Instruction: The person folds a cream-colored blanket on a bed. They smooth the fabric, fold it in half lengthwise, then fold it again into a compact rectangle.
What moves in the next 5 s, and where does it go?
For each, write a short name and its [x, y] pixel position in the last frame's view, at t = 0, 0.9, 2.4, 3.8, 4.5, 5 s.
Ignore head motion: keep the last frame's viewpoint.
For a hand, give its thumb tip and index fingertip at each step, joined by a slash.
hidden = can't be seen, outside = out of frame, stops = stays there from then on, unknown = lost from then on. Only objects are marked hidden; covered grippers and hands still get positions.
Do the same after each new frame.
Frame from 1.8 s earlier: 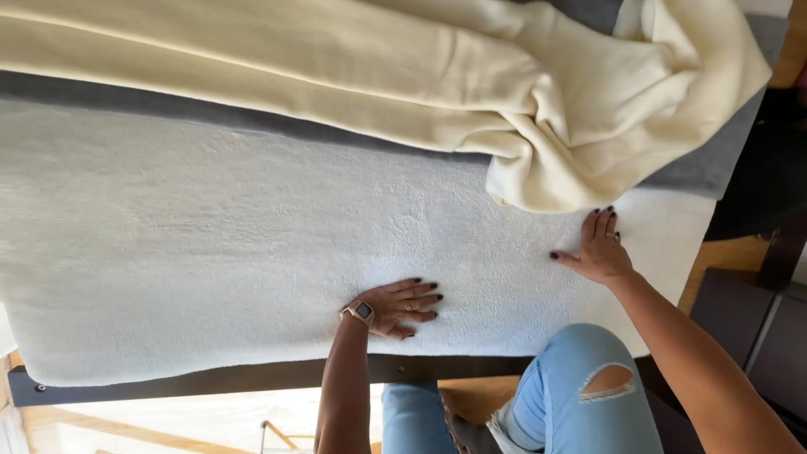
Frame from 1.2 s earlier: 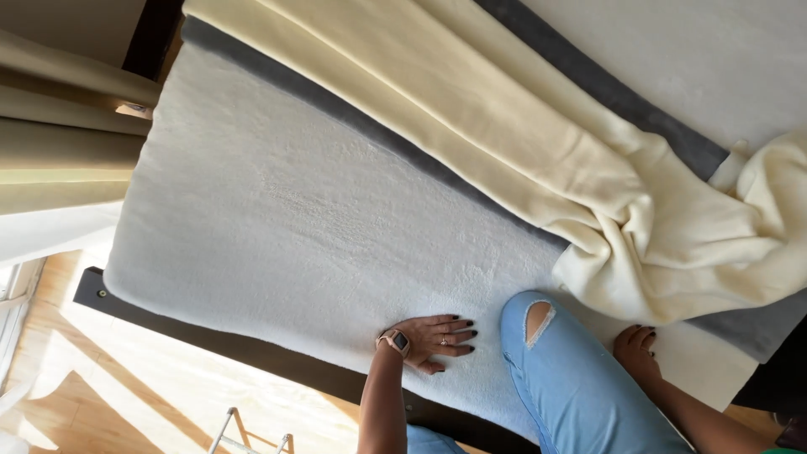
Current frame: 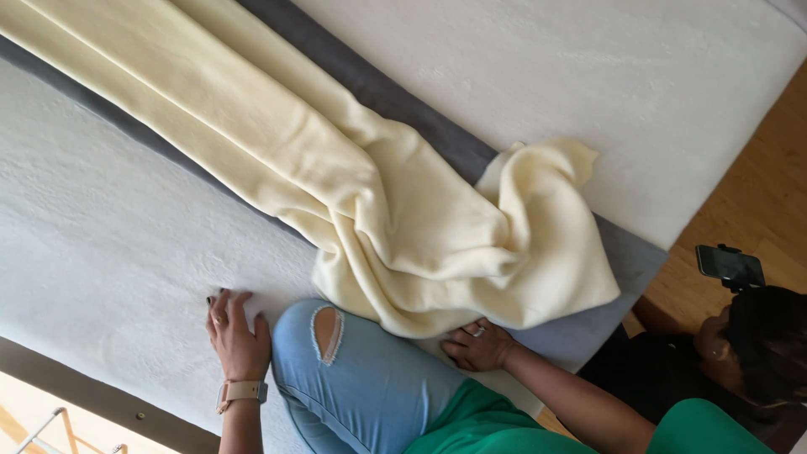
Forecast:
cream blanket: [322, 158] [322, 158] [322, 158] [321, 183] [321, 182] [332, 163]
left hand: [257, 318]/[250, 295] [178, 217]/[168, 199] [333, 206]/[330, 142] [348, 245]/[343, 227] [388, 298]/[380, 257] [386, 294]/[389, 280]
right hand: [456, 360]/[445, 345] [452, 348]/[451, 330] [455, 353]/[452, 334] [549, 309]/[564, 298] [600, 373]/[657, 346] [553, 264]/[575, 255]

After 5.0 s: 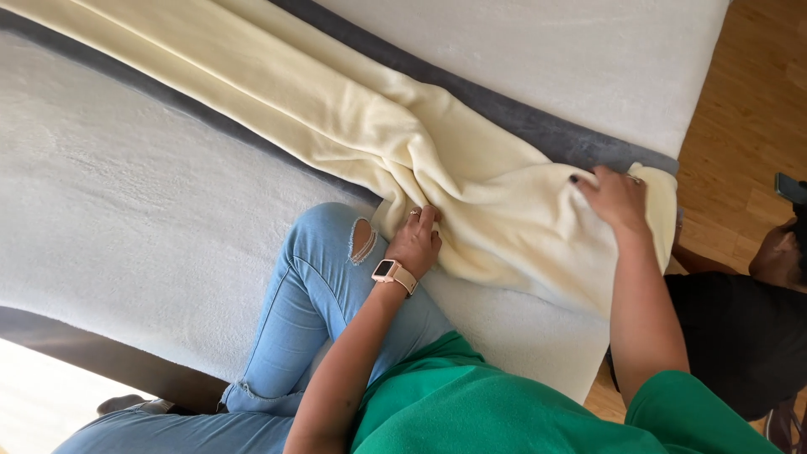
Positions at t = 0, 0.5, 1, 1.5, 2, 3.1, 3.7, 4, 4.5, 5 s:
cream blanket: [372, 124] [379, 123] [387, 130] [393, 136] [396, 128] [402, 126] [405, 129] [406, 128] [395, 121] [409, 119]
left hand: [434, 236]/[435, 221] [432, 236]/[441, 220] [436, 239]/[444, 226] [438, 243]/[446, 229] [442, 244]/[449, 232] [438, 227]/[426, 222] [451, 228]/[457, 239] [469, 236]/[460, 240] [394, 232]/[408, 221] [230, 326]/[192, 302]
right hand: [575, 185]/[591, 179] [687, 175]/[675, 163] [628, 175]/[635, 174] [590, 152]/[587, 132] [558, 116]/[565, 116] [526, 202]/[538, 183] [525, 204]/[535, 188] [524, 200]/[536, 184] [528, 204]/[535, 186] [448, 277]/[453, 246]

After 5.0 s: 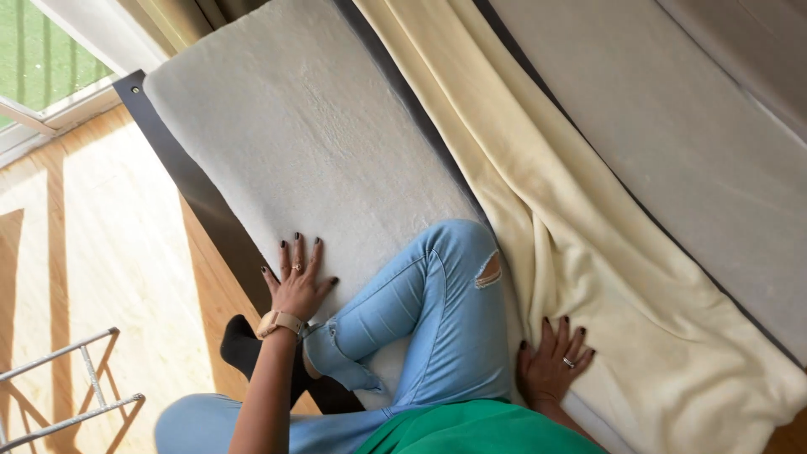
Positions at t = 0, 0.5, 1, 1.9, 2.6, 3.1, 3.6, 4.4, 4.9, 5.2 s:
left hand: [337, 277]/[319, 240] [337, 278]/[327, 230] [324, 268]/[326, 229] [403, 423]/[365, 404] [402, 427]/[364, 405] [402, 430]/[365, 406] [403, 426]/[365, 404] [393, 415]/[361, 398] [398, 421]/[364, 401] [398, 424]/[366, 402]
right hand: [527, 346]/[548, 322] [526, 347]/[547, 321] [531, 336]/[550, 315] [526, 335]/[544, 313] [524, 337]/[542, 314] [526, 349]/[543, 327] [545, 338]/[553, 321] [516, 352]/[506, 350] [498, 359]/[490, 358] [487, 423]/[480, 425]

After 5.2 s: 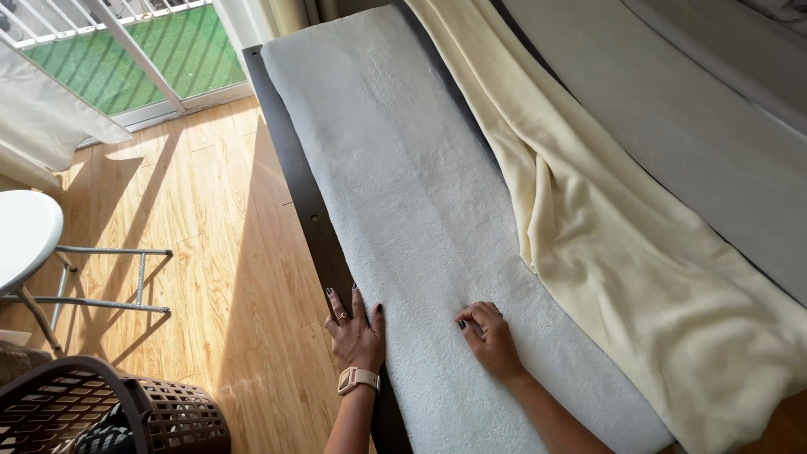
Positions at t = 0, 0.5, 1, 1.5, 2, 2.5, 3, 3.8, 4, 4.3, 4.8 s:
cream blanket: [577, 170] [577, 170] [577, 170] [577, 170] [577, 170] [577, 199] [588, 208] [573, 205] [560, 205] [562, 212] [573, 213]
left hand: [378, 306]/[354, 289] [376, 311]/[348, 289] [393, 345]/[369, 325] [433, 384]/[400, 350] [473, 404]/[463, 377] [723, 437]/[723, 388] [753, 425]/[734, 425] [659, 321]/[694, 304] [657, 323]/[679, 303] [577, 346]/[537, 324] [616, 322]/[636, 305]
right hand: [463, 323]/[457, 324] [436, 403]/[432, 355] outside outside [669, 360]/[662, 344] [795, 343]/[794, 346] outside/[799, 374] outside outside [767, 378]/[787, 370] outside/[789, 352]

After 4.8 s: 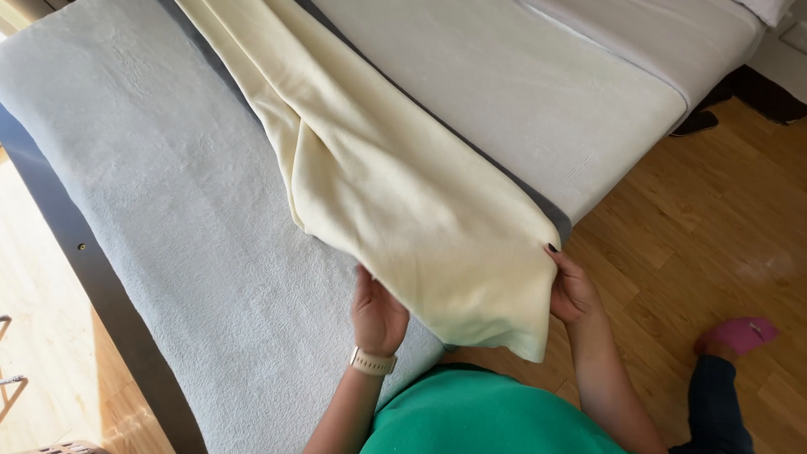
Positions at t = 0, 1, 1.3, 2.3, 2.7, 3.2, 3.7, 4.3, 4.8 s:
cream blanket: [363, 158] [370, 163] [368, 177] [361, 177] [372, 182] [376, 185] [370, 171] [369, 178] [376, 177]
left hand: [357, 266]/[373, 244] [394, 309]/[387, 319] [365, 372]/[348, 382] [412, 199]/[419, 201] [392, 167]/[408, 163] [385, 129]/[407, 131] [456, 218]/[474, 204] [483, 198]/[471, 193] [530, 286]/[523, 276]
right hand: [543, 246]/[530, 243] [572, 226]/[552, 226] [548, 267]/[543, 259] [553, 298]/[522, 305] [551, 308]/[534, 303] [592, 335]/[605, 323] [559, 348]/[576, 311] [549, 346]/[557, 353] [562, 280]/[550, 282]

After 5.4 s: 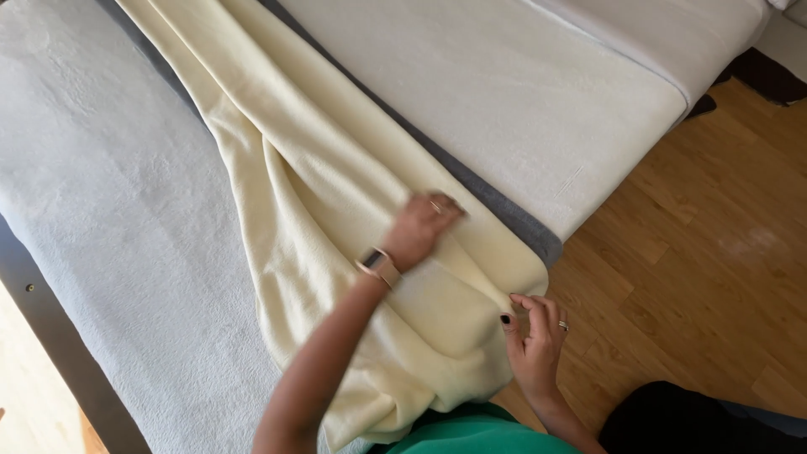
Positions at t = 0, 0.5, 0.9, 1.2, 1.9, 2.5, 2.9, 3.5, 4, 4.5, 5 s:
cream blanket: [338, 183] [344, 192] [339, 187] [337, 186] [340, 185] [334, 182] [316, 171] [313, 159] [326, 155] [316, 157] [318, 166]
left hand: [440, 219]/[465, 212] [387, 154]/[399, 161] [386, 163]/[389, 169] [403, 161]/[405, 164] [455, 201]/[440, 203] [454, 230]/[436, 192] [444, 227]/[416, 186] [450, 204]/[426, 176] [447, 219]/[437, 192] [469, 244]/[462, 229] [473, 258]/[459, 240]
right hand: [507, 314]/[512, 299] [519, 312]/[508, 304] [523, 312]/[520, 321] [518, 311]/[521, 328] [512, 282]/[511, 289] [469, 193]/[472, 188] [449, 203]/[438, 186] [397, 120]/[402, 114] [356, 102]/[359, 96] [324, 115]/[342, 116] [343, 121]/[354, 139]

